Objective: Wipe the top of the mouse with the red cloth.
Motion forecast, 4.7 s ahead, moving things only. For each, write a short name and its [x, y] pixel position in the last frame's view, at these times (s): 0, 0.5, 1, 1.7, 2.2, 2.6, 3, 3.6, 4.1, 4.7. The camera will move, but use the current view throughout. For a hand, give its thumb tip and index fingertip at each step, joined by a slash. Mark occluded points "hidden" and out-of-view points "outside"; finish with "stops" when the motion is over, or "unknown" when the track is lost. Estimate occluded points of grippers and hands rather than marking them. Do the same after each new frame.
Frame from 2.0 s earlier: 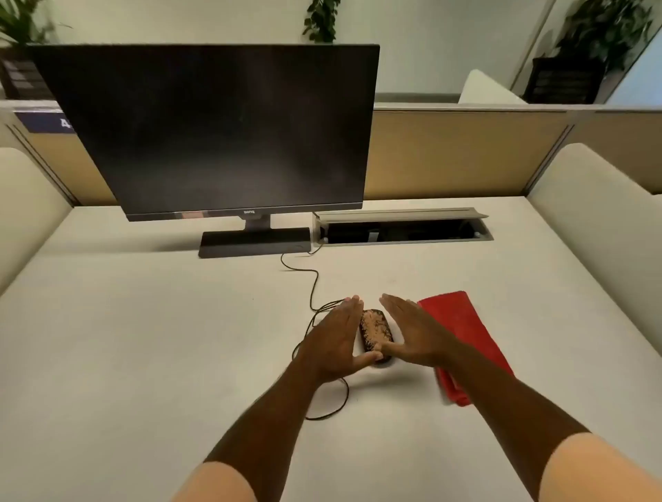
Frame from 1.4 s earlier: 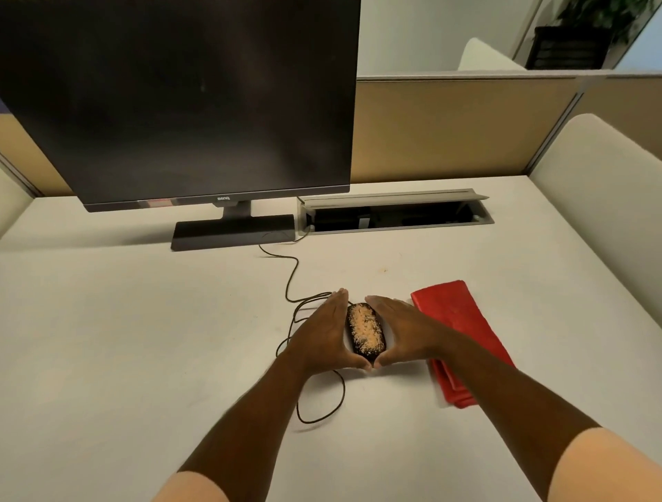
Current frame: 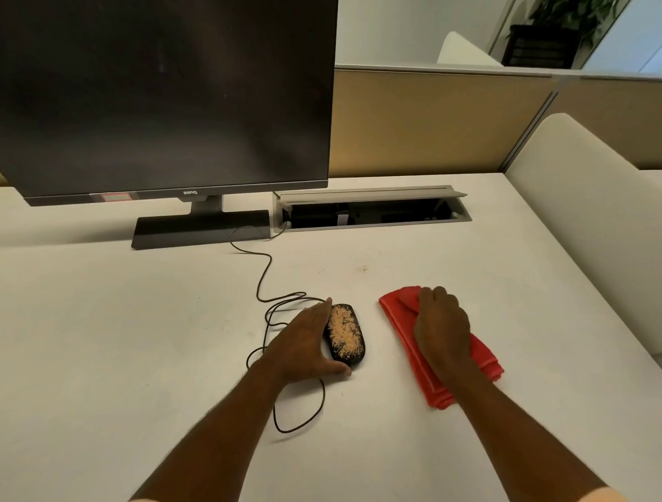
red cloth: [440, 347] [427, 351] [428, 351] [404, 337] [404, 328] [412, 327] [405, 330] [414, 328] [408, 326] [404, 334]
right hand: [432, 314]/[428, 304] [402, 329]/[401, 311] [405, 326]/[394, 293] [365, 313]/[340, 288] [357, 305]/[340, 277] [371, 306]/[349, 280] [361, 309]/[339, 288] [365, 314]/[342, 298] [363, 310]/[340, 288] [362, 314]/[339, 290]

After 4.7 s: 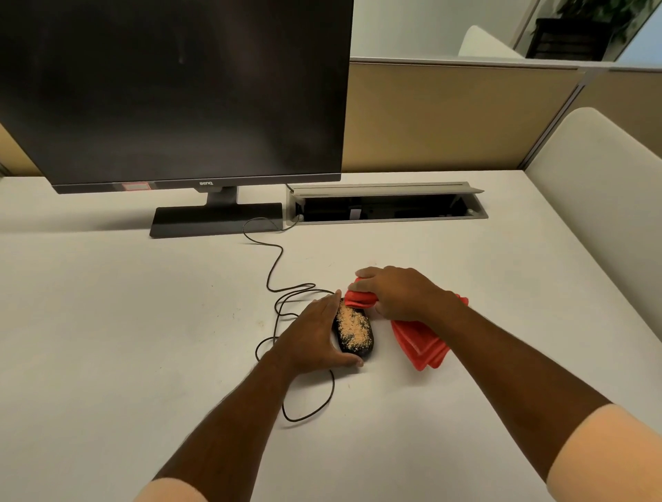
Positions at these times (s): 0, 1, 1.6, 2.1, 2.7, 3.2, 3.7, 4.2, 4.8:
red cloth: [413, 328] [436, 332] [433, 334] [418, 343] [418, 346] [419, 339] [420, 358] [406, 380] [408, 378]
right hand: [371, 307]/[348, 283] [398, 310]/[362, 295] [392, 311]/[360, 300] [374, 315]/[350, 293] [376, 317]/[354, 293] [383, 304]/[364, 280] [380, 327]/[354, 305] [384, 334]/[356, 301] [389, 335]/[355, 300]

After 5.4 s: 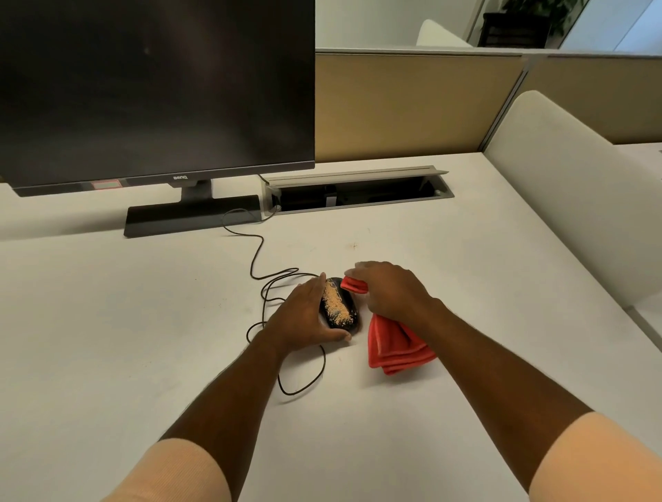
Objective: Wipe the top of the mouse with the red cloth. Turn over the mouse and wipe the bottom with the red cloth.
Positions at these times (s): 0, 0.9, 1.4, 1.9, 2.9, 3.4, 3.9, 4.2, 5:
red cloth: [393, 333] [393, 349] [407, 371] [397, 368] [388, 371] [408, 379] [376, 286] [354, 271] [295, 260]
left hand: [352, 337]/[322, 272] [353, 337]/[321, 271] [352, 337]/[322, 272] [352, 337]/[322, 273] [353, 338]/[320, 273] [351, 340]/[321, 272] [350, 234]/[357, 248] [361, 219]/[370, 231] [316, 225]/[310, 230]
right hand: [371, 299]/[347, 269] [366, 309]/[344, 291] [379, 331]/[353, 313] [374, 325]/[348, 300] [368, 326]/[348, 299] [385, 334]/[358, 312] [375, 247]/[381, 223] [361, 223]/[363, 218] [351, 256]/[348, 240]

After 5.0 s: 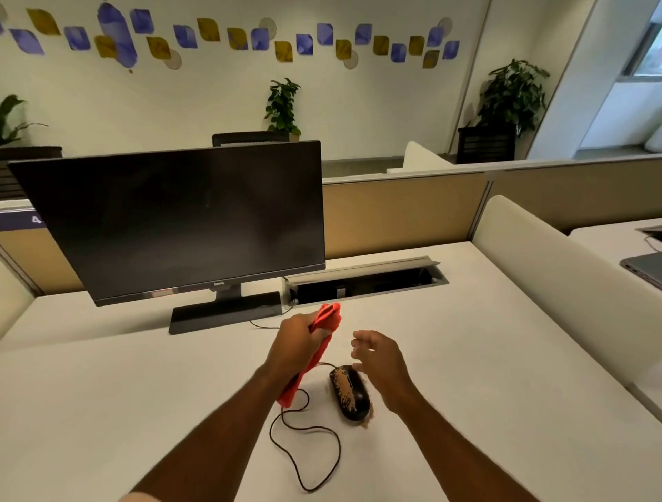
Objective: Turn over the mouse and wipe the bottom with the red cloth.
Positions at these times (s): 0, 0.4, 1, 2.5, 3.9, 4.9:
red cloth: [311, 353] [294, 373] [301, 374] [299, 389] [288, 385] [306, 390]
left hand: [327, 323]/[323, 326] [326, 352]/[321, 341] [335, 367]/[335, 358] [335, 367]/[328, 367] [325, 368]/[319, 363] [345, 376]/[338, 364]
right hand: [357, 349]/[354, 334] [352, 426]/[353, 357] [353, 423]/[343, 360] [349, 422]/[341, 365] [352, 421]/[347, 361] [351, 423]/[339, 384]

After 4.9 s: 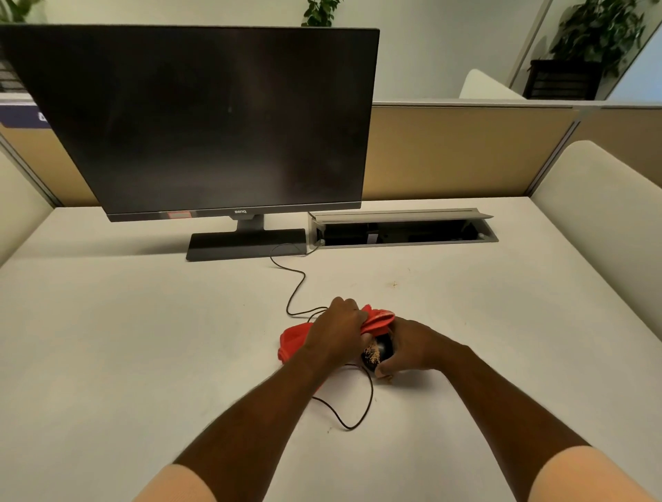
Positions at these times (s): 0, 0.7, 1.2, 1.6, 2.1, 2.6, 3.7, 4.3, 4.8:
black wired mouse: [378, 349] [376, 348] [376, 338] [376, 350] [377, 353] [370, 327] [371, 326] [374, 348] [375, 347]
red cloth: [329, 335] [325, 341] [324, 357] [336, 354] [339, 357] [349, 361] [353, 369] [327, 344] [344, 321]
left hand: [374, 327]/[367, 313] [370, 325]/[366, 313] [367, 352]/[360, 344] [367, 329]/[360, 330] [370, 339]/[370, 341] [367, 345]/[368, 340] [371, 353]/[371, 351] [352, 305]/[351, 302] [348, 267]/[342, 277]
right hand: [376, 376]/[365, 334] [373, 372]/[362, 323] [375, 373]/[366, 331] [371, 374]/[361, 327] [377, 377]/[369, 335] [378, 376]/[367, 331] [379, 383]/[368, 327] [378, 385]/[366, 324] [386, 323]/[387, 293]

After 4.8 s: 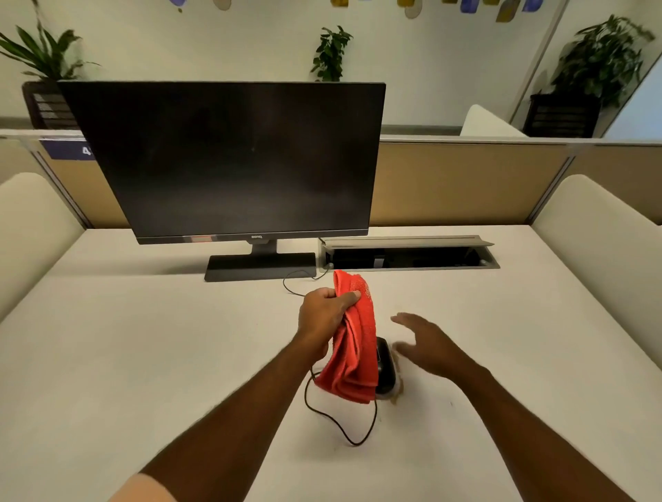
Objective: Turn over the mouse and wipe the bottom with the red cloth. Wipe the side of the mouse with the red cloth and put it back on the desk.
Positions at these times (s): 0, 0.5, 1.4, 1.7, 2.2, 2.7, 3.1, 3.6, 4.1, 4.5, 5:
black wired mouse: [384, 367] [384, 367] [383, 361] [375, 355] [357, 315] [369, 315] [372, 322] [373, 329] [373, 331] [368, 334] [368, 334]
red cloth: [352, 342] [405, 330] [390, 325] [388, 325] [401, 334] [389, 354] [383, 363] [383, 378] [384, 383] [393, 393] [418, 438]
left hand: [356, 291]/[350, 301] [383, 280]/[389, 291] [393, 395]/[384, 340] [384, 385]/[378, 330] [373, 342]/[353, 290] [383, 333]/[360, 290] [385, 342]/[366, 297] [382, 352]/[371, 304] [382, 356]/[369, 305] [363, 362]/[364, 363] [386, 434]/[383, 430]
right hand: [390, 345]/[392, 316] [387, 323]/[391, 300] [379, 323]/[375, 298] [383, 327]/[364, 296] [359, 344]/[348, 333] [361, 365]/[350, 350] [364, 374]/[351, 360] [366, 390]/[350, 369] [364, 398]/[351, 374] [369, 406]/[352, 380] [401, 442]/[373, 427]

